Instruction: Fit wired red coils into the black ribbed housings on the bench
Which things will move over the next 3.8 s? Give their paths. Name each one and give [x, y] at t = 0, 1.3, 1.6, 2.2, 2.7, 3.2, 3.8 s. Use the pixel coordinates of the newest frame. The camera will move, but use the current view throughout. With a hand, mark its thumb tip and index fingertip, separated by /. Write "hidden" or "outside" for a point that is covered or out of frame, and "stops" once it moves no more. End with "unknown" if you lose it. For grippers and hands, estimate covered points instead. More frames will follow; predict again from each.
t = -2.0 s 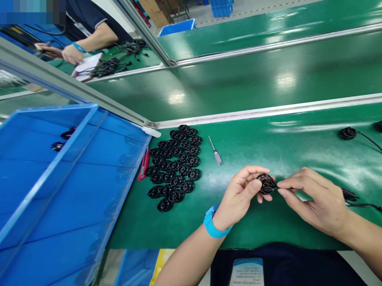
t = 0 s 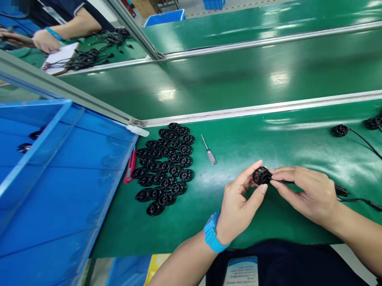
black round housing with cable: [261, 176] [260, 177] [259, 178] [259, 179] [261, 180] [260, 183] [257, 182]
left hand: [267, 185]/[262, 162] [268, 185]/[263, 168] [266, 185]/[263, 169] [266, 186]/[263, 173] [271, 190]/[266, 170] [270, 194]/[266, 173] [267, 194]/[263, 173]
right hand: [276, 182]/[274, 181] [274, 183]/[273, 181] [272, 184]/[272, 183] [271, 185]/[273, 187] [274, 186]/[276, 184] [280, 191]/[277, 181] [285, 162]/[281, 158]

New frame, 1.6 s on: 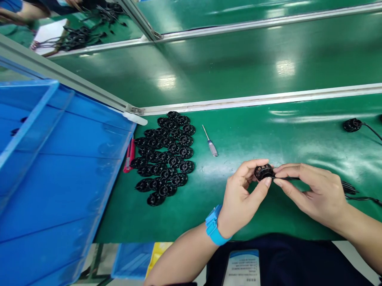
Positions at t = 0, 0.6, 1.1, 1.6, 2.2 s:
left hand: [272, 180]/[268, 164] [271, 181]/[268, 168] [278, 187]/[272, 165] [276, 190]/[272, 168] [273, 190]/[270, 168]
right hand: [278, 180]/[278, 179] [277, 181]/[279, 184] [281, 182]/[283, 181] [286, 188]/[284, 177] [295, 157]/[290, 152]

